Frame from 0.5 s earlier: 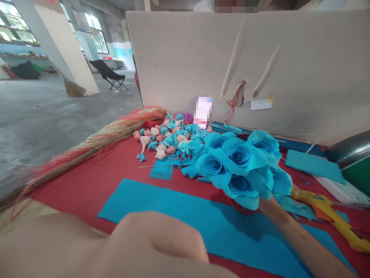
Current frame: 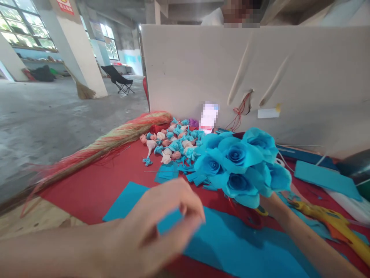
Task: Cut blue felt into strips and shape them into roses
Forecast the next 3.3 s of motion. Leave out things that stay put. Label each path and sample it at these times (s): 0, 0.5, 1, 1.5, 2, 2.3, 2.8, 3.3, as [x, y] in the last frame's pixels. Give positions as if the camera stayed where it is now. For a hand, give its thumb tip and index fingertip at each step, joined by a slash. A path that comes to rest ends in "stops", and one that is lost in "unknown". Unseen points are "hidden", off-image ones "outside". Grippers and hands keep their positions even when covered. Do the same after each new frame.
bunch of blue roses: hidden [178, 146] [165, 157] [164, 158] [162, 156] stops
red paper cone: hidden hidden [168, 139] [174, 136] [187, 124] [182, 110] [168, 115] [168, 115]
left hand: [190, 216]/[195, 223] [178, 174]/[177, 150] [169, 174]/[177, 170] [167, 170]/[175, 163] [168, 170]/[175, 160] [167, 170]/[172, 158] stops

